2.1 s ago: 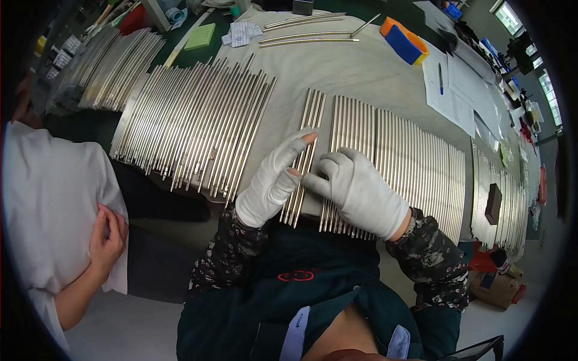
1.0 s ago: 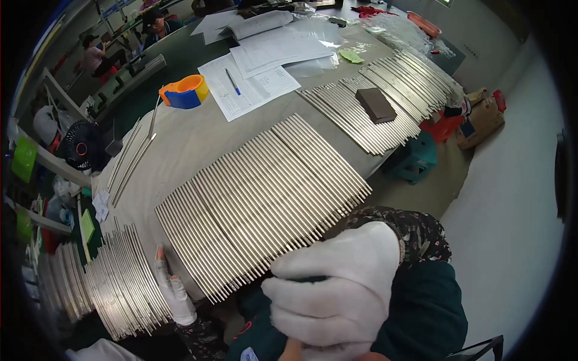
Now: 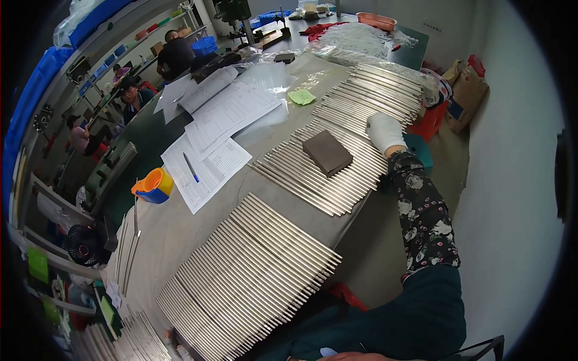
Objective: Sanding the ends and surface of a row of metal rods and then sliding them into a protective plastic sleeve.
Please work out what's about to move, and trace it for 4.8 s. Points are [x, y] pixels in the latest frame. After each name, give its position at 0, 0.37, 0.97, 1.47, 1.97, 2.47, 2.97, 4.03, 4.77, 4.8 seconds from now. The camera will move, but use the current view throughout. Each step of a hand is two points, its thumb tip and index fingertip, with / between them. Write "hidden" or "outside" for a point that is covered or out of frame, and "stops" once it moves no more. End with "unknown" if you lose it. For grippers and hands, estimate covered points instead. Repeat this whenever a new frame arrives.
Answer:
small bunch of metal rods: hidden hidden hidden [352, 114] [351, 125] [340, 132] [341, 131] [225, 326] [196, 324] [197, 323]
left hand: [190, 347]/[179, 334] [181, 340]/[170, 327] [189, 348]/[181, 335] [185, 342]/[174, 328] [194, 339]/[179, 326] [196, 340]/[179, 325] [200, 338]/[183, 323] [243, 323]/[232, 315] [158, 320]/[159, 300] [159, 319]/[162, 300]
right hand: [370, 130]/[372, 129] [372, 129]/[373, 129] [370, 130]/[372, 126] [373, 124]/[375, 118] [358, 131]/[373, 130] [343, 142]/[354, 143] [353, 142]/[362, 137] [261, 321]/[250, 326] [258, 336]/[264, 341] [259, 335]/[264, 341]

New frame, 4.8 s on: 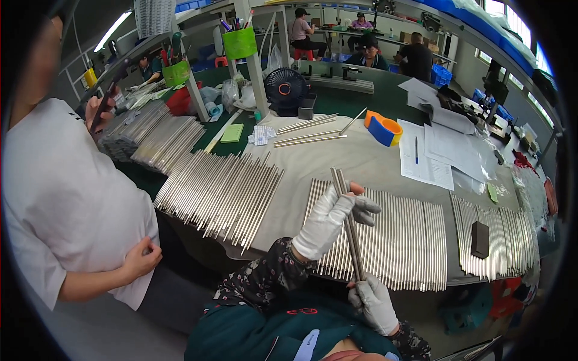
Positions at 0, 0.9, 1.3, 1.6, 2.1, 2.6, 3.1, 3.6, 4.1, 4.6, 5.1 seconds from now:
small bunch of metal rods: [350, 227] [336, 243] [342, 251] [348, 252] [340, 256] [343, 254] [379, 247] [452, 242] [446, 248] [442, 254] [443, 255]
left hand: [349, 194]/[363, 188] [323, 205]/[319, 201] [316, 207]/[330, 216] [339, 214]/[339, 214] [326, 226]/[330, 210] [336, 212]/[334, 208] [345, 189]/[353, 189] [411, 267]/[423, 253] [434, 256]/[448, 234] [430, 251]/[445, 232] [432, 252]/[445, 232]
right hand: [357, 281]/[349, 288] [355, 289]/[351, 287] [359, 297]/[351, 301] [362, 293]/[357, 300] [358, 297]/[350, 304] [358, 299]/[350, 303] [392, 295]/[384, 303] [455, 273]/[452, 281] [443, 281]/[451, 266] [446, 294]/[440, 295] [472, 247]/[490, 239]

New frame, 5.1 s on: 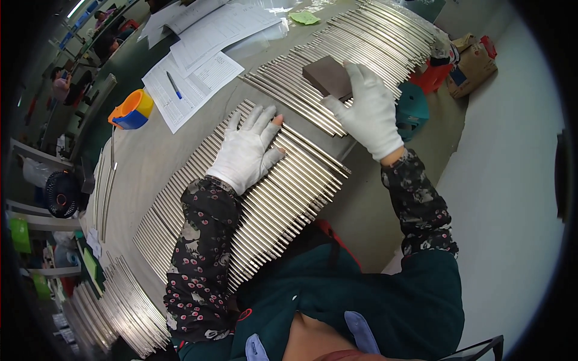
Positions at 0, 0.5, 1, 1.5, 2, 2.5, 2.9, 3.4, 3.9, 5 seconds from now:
brown sanding block: [329, 79] [364, 138] [366, 166] [364, 163] [374, 162] [385, 160] [361, 170] [376, 163] [384, 179] [386, 166]
right hand: [328, 97]/[344, 67] [360, 156]/[362, 120] [370, 187]/[369, 155] [369, 186]/[368, 155] [371, 186]/[371, 156] [379, 183]/[379, 152] [366, 192]/[364, 160] [375, 187]/[375, 154] [387, 202]/[380, 173] [383, 191]/[382, 158]

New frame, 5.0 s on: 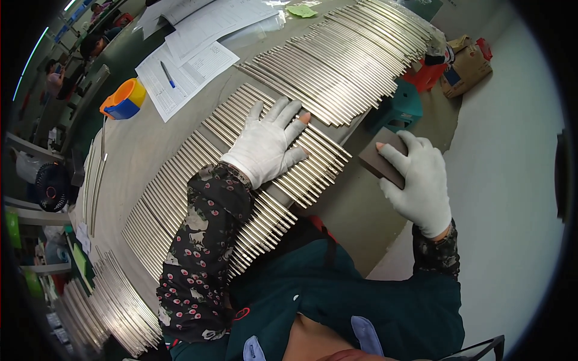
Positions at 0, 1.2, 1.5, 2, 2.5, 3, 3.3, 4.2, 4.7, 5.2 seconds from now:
brown sanding block: [384, 157] [387, 158] [393, 161] [385, 169] [389, 166] [381, 162] [391, 142] [359, 164] [380, 158] [381, 149]
left hand: [306, 153]/[307, 114] [306, 150]/[305, 112] [307, 151]/[305, 112] [306, 152]/[308, 115] [328, 155]/[333, 146] [328, 150]/[329, 143] [327, 150]/[330, 142] [324, 149]/[329, 142] [317, 145]/[322, 130] [315, 146]/[319, 133]
right hand: [381, 182]/[381, 148] [384, 181]/[380, 146] [388, 182]/[383, 149] [386, 191]/[386, 159] [386, 189]/[388, 157] [375, 190]/[379, 151] [378, 172]/[382, 136] [363, 183]/[364, 147] [374, 181]/[380, 147] [370, 177]/[374, 142]

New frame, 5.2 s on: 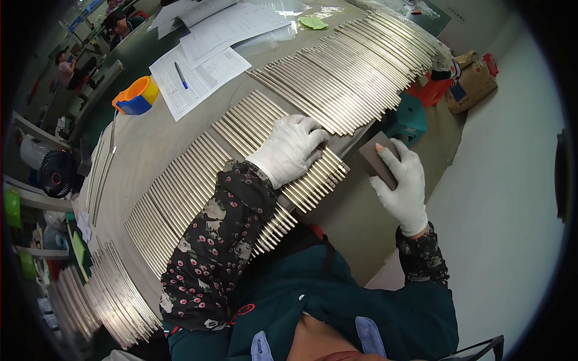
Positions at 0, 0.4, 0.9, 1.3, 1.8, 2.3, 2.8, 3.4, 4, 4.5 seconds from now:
brown sanding block: [380, 159] [366, 166] [377, 167] [354, 183] [365, 111] [340, 85] stops
wide row of metal rods: [235, 185] [235, 185] [235, 185] [235, 185] [224, 191] [213, 200] [218, 204] [208, 216] stops
left hand: [318, 154]/[322, 141] [318, 151]/[319, 138] [316, 152]/[320, 139] [317, 149]/[319, 138] [323, 181]/[325, 141] [299, 242]/[299, 193] [256, 287]/[234, 245] [212, 308]/[180, 267] [190, 302]/[164, 257] [178, 308]/[159, 262]
right hand: [369, 185]/[375, 152] [363, 186]/[367, 152] [371, 184]/[377, 155] [352, 206]/[352, 174] [360, 129]/[369, 94] [296, 172]/[282, 134] [272, 239]/[246, 194] [234, 291]/[201, 243] [263, 212]/[253, 157] [293, 195]/[283, 145]

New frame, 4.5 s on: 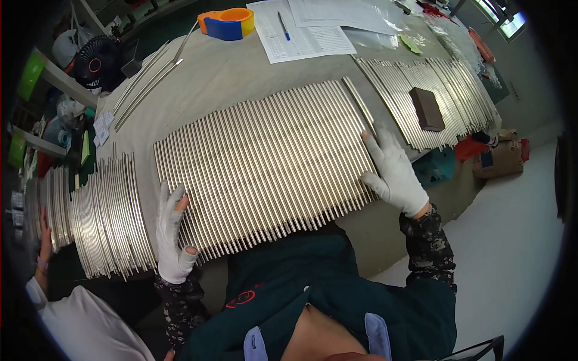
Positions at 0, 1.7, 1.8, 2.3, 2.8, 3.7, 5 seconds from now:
brown sanding block: [426, 109] [426, 109] [426, 109] [426, 109] [426, 109] [375, 167] [358, 182]
left hand: [194, 256]/[185, 197] [196, 247]/[190, 189] [197, 248]/[190, 190] [195, 250]/[186, 190] [194, 247]/[182, 199] [188, 247]/[187, 205] [314, 173]/[326, 128]
right hand: [360, 179]/[365, 132] [303, 234]/[294, 176] [304, 245]/[290, 194] [334, 276]/[323, 256] [413, 143]/[432, 118] [376, 195]/[387, 158] [348, 210]/[357, 173]

